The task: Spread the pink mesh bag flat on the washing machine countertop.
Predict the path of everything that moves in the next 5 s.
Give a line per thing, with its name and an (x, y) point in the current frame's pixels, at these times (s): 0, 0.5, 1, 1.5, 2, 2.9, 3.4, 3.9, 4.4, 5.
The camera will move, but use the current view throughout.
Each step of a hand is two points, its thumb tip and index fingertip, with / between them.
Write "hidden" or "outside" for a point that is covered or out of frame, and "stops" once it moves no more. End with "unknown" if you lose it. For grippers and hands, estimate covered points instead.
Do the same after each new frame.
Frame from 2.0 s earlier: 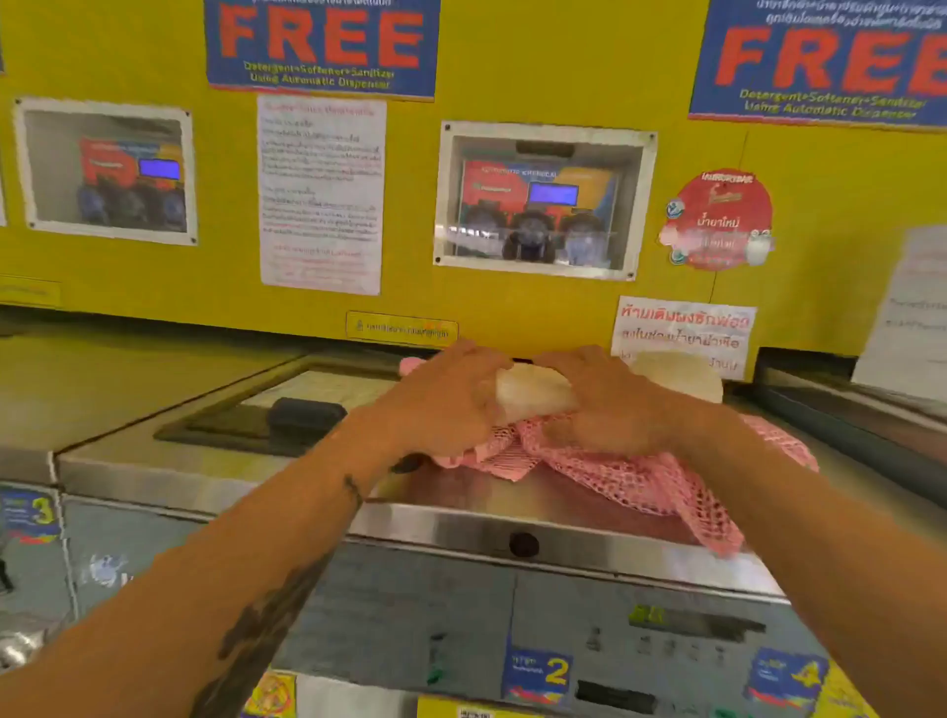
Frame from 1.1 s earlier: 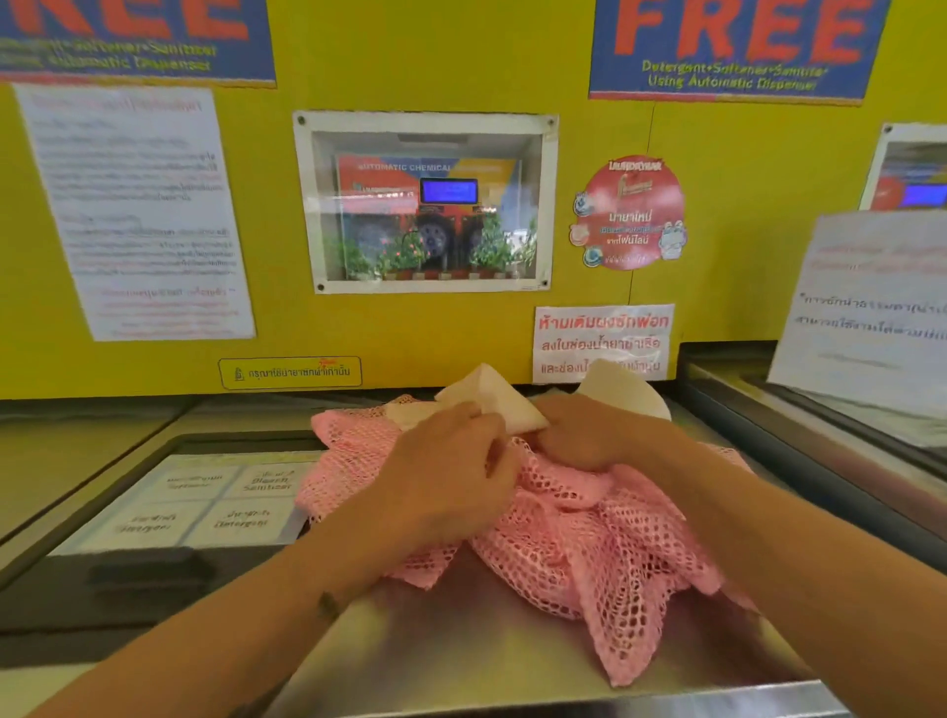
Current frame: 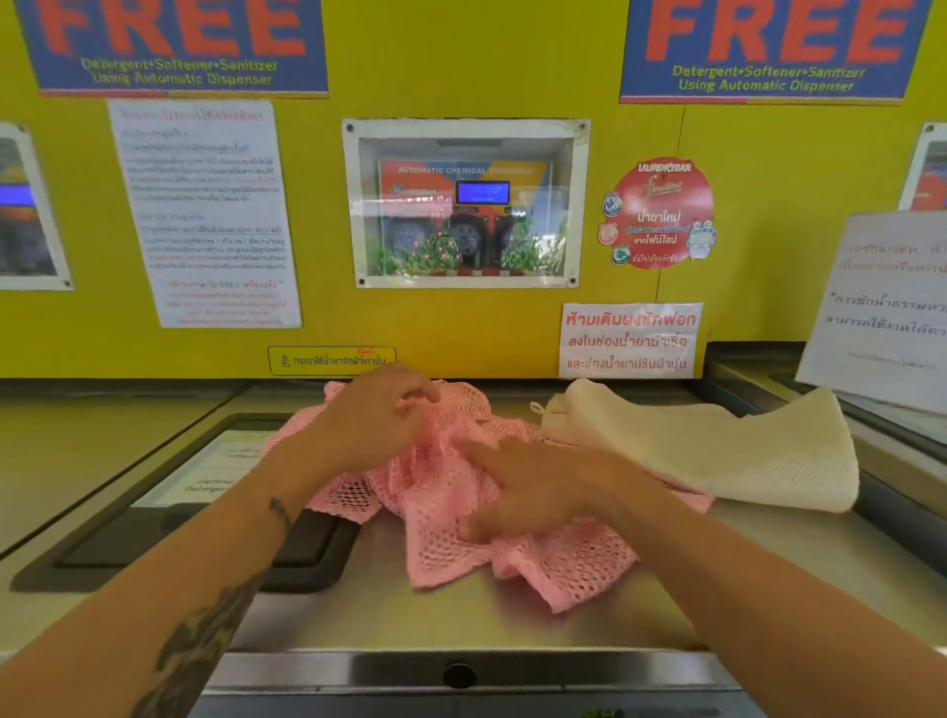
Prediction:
pink mesh laundry bag: (348, 466) (371, 476) (332, 436) (384, 435) (370, 421) (386, 525) (385, 508) (403, 531) (411, 540) (394, 511)
pink mesh laundry bag: (496, 511) (579, 383) (668, 445) (655, 416) stops
left hand: (421, 405)/(440, 401) (445, 385)/(457, 384) (437, 421)/(454, 416) (387, 443)/(371, 396) (332, 410)/(329, 378) (366, 435)/(383, 410) (315, 406)/(339, 382) (344, 422)/(362, 406) (383, 435)/(382, 423) (334, 395)/(347, 372)
right hand: (459, 519)/(450, 437) (590, 339)/(551, 310) (631, 428)/(628, 388) (443, 432)/(421, 389) (449, 405)/(447, 410) (436, 459)/(422, 438) (439, 412)/(461, 437) (423, 462)/(421, 412) (417, 445)/(411, 431) (425, 406)/(429, 387)

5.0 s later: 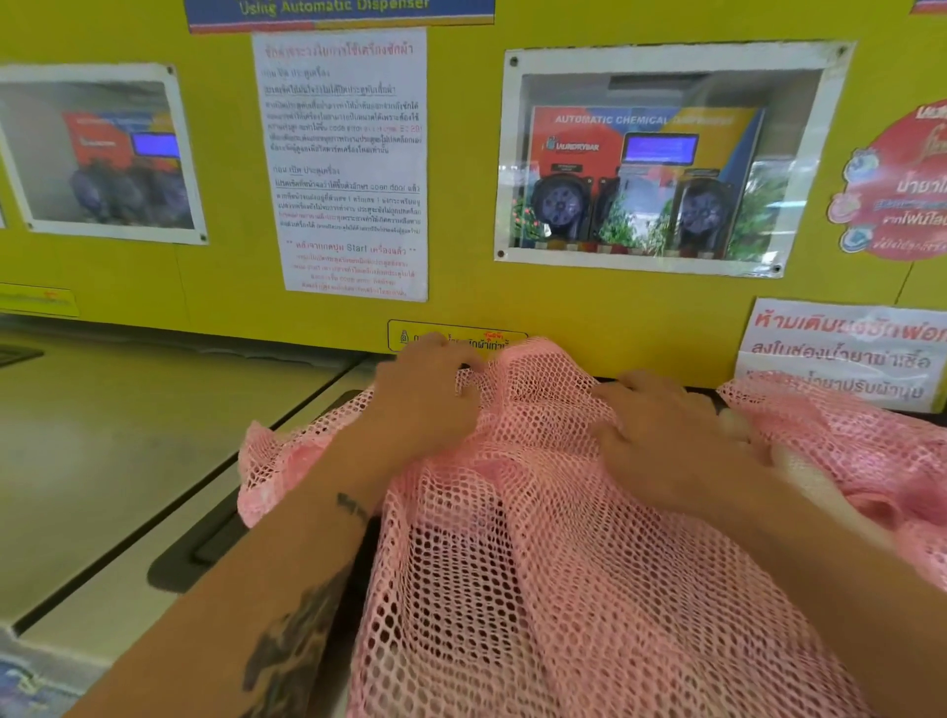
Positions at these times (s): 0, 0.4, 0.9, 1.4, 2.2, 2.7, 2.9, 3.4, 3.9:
pink mesh laundry bag: (540, 540) (498, 522) (485, 500) (465, 483) (453, 524) (487, 547) (472, 552) (371, 658) (412, 610)
left hand: (476, 389)/(488, 362) (449, 450)/(417, 410) (403, 415)/(388, 385) (426, 474)/(370, 443) (347, 420)/(348, 389) (373, 462)/(367, 433) (334, 448)/(336, 414) (222, 580)/(238, 498) (310, 513)/(284, 488)
right hand: (589, 417)/(586, 391) (598, 467)/(579, 419) (601, 456)/(571, 394) (576, 532)/(550, 448) (565, 515)/(546, 455) (571, 505)/(578, 448) (565, 503)/(557, 436) (458, 618)/(415, 505) (498, 534)/(482, 464)

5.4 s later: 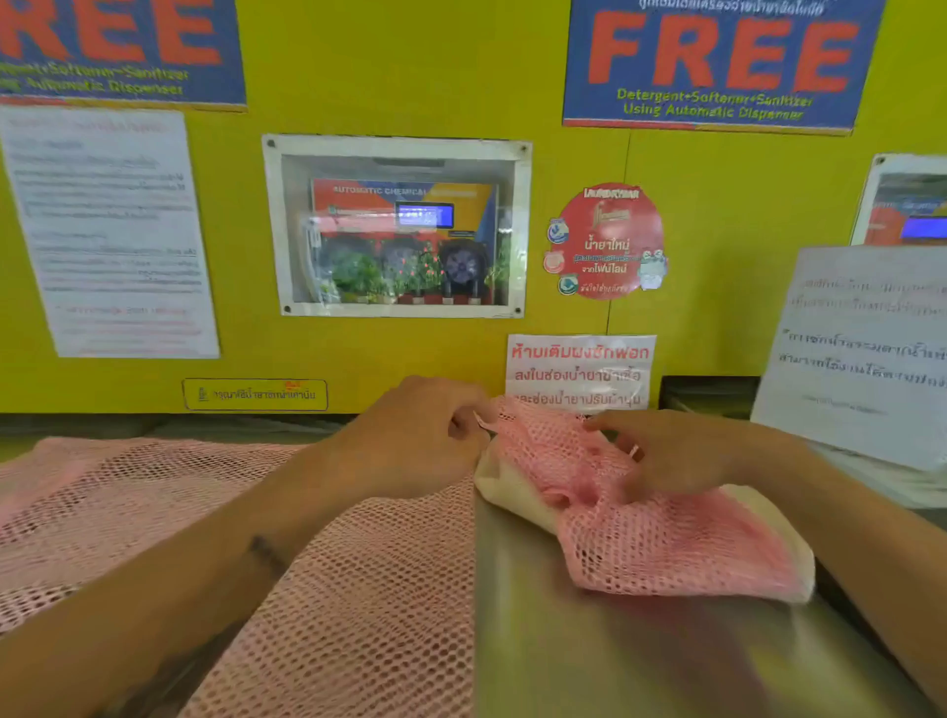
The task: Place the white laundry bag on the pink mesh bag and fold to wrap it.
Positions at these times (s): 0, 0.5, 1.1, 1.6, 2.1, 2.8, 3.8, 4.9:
pink mesh laundry bag: (629, 511) (567, 414) (544, 486) (487, 483) (408, 507) (379, 533) (309, 521) (268, 551)
left hand: (481, 429)/(501, 423) (486, 454)/(486, 428) (436, 429)/(446, 412) (353, 338)/(378, 346) (142, 335)/(156, 328) (166, 523)/(121, 578) outside (107, 467)/(113, 447)
right hand: (614, 500)/(582, 423) (542, 379)/(517, 326) (509, 405)/(496, 395) (454, 372)/(450, 333) (403, 403)/(402, 416) (259, 497)/(250, 448) (281, 423)/(295, 426) (176, 370)/(157, 376)

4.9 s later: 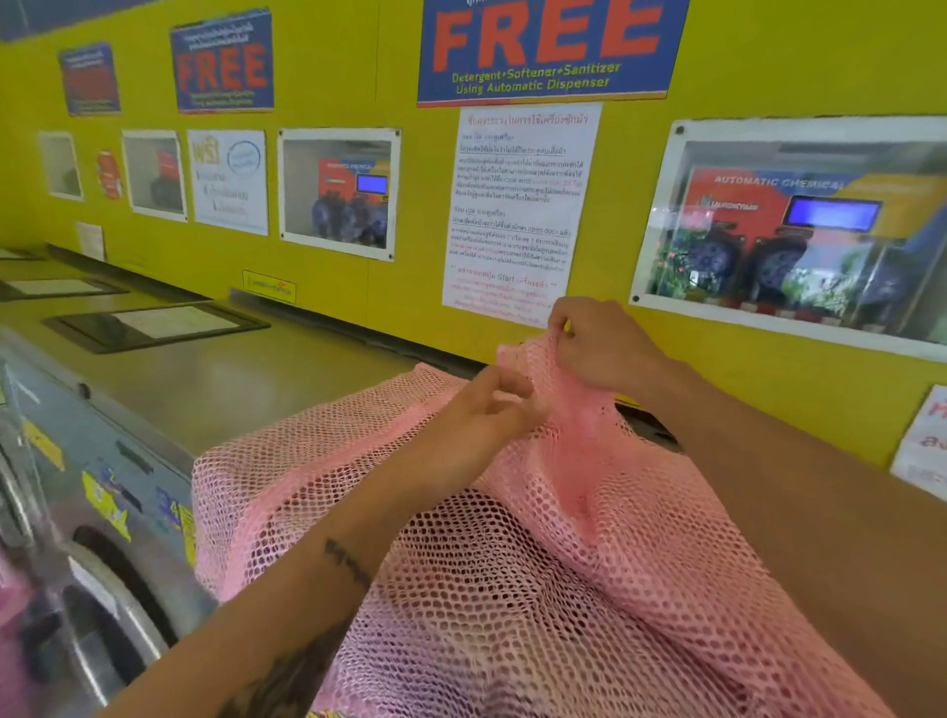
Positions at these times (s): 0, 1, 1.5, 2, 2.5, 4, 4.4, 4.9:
pink mesh laundry bag: (651, 540) (554, 519) (447, 497) (466, 516) (550, 544) (637, 518) (639, 528) (562, 631)
left hand: (556, 416)/(544, 398) (386, 380)/(401, 320) (178, 416)/(201, 402) (336, 446)/(332, 428) (403, 409)/(413, 390) (675, 576)/(603, 564) (586, 580)/(608, 503) outside
right hand: (569, 340)/(552, 341) (555, 331)/(548, 329) (472, 316)/(468, 307) (439, 386)/(441, 371) (574, 437)/(557, 416) (798, 547)/(712, 489) (803, 481)/(812, 490) (820, 531)/(817, 542)

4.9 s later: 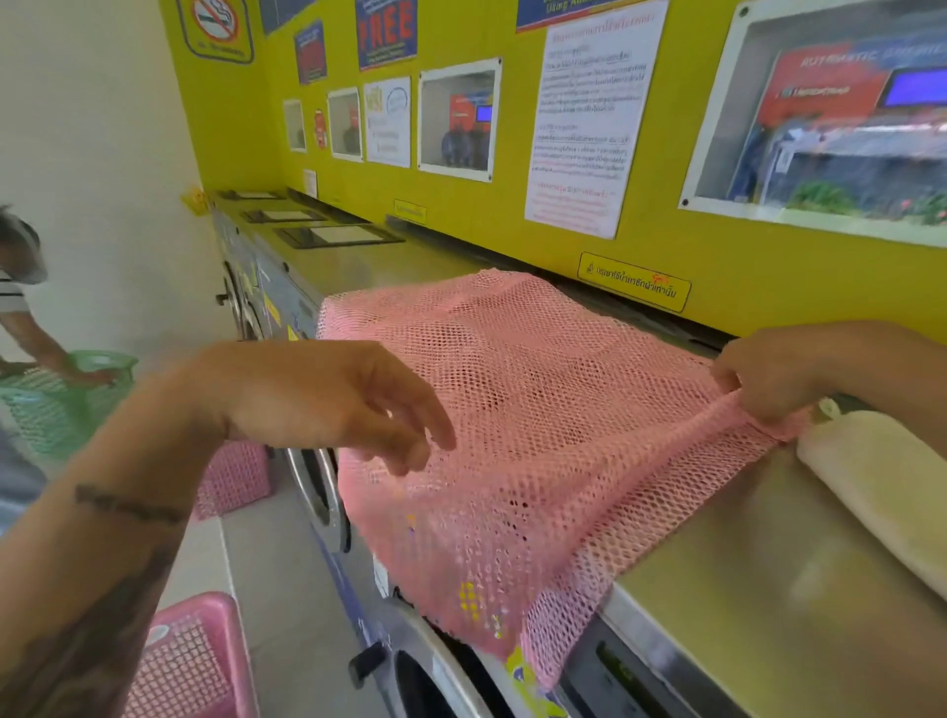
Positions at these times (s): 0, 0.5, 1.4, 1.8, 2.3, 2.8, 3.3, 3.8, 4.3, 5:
pink mesh laundry bag: (511, 429) (525, 421) (547, 413) (552, 399) (544, 400) (481, 369) (455, 359) (452, 357) (460, 362) (481, 384)
left hand: (434, 456)/(458, 450) (591, 431)/(592, 408) (584, 314)/(606, 323) (573, 307)/(578, 310) (555, 270)/(561, 270) (425, 275)/(426, 276) (412, 278)/(414, 280) (405, 259)/(411, 260) (417, 265)/(424, 263) (413, 270)/(431, 260)
right hand: (756, 400)/(748, 407) (740, 372)/(742, 381) (719, 376)/(716, 381) (692, 363)/(687, 366) (718, 361)/(717, 362) (537, 274)/(537, 272) (498, 268)/(493, 260) (494, 279)/(490, 272) (494, 269)/(503, 269) (508, 305)/(505, 280)

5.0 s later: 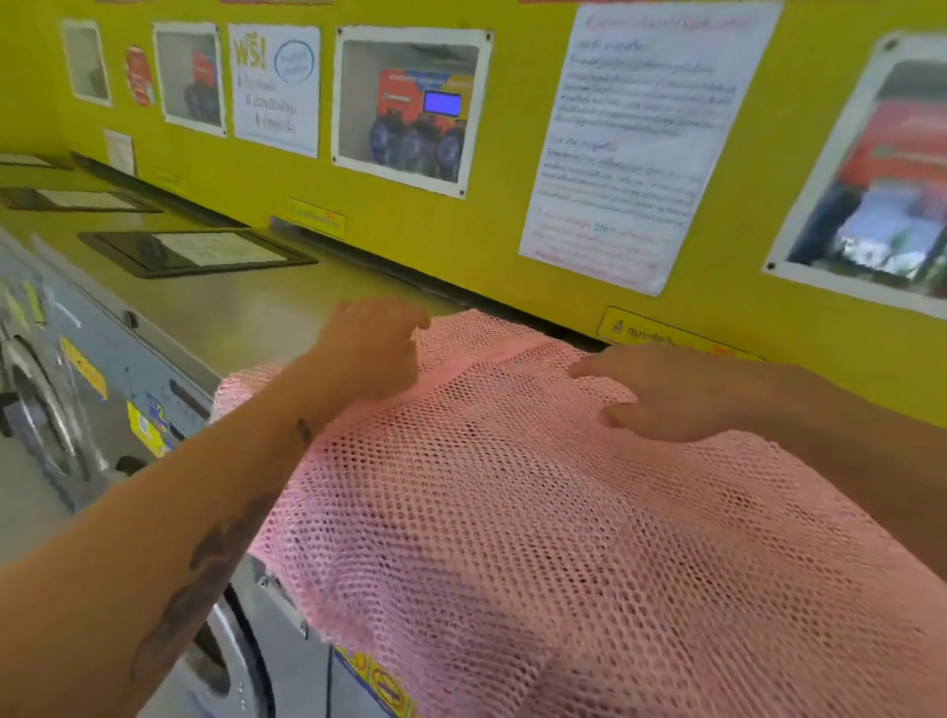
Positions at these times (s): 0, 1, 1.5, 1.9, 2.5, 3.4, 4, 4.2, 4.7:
pink mesh laundry bag: hidden outside outside outside outside (535, 512) (393, 441) (393, 450) (427, 461)
pink mesh laundry bag: (547, 526) (684, 578) (725, 594) (726, 573) (764, 621) (541, 484) (393, 430) (393, 439) (428, 449)
left hand: (412, 344)/(431, 323) outside outside outside outside (462, 480)/(507, 400) (298, 332)/(317, 304) (336, 373)/(361, 356) (360, 375)/(348, 365)
right hand: (594, 411)/(565, 364) outside/(905, 524) (929, 523)/outside (936, 500)/(927, 477) outside/(880, 552) (658, 297)/(662, 293) (454, 289)/(454, 267) (404, 329)/(421, 326) (415, 338)/(410, 306)

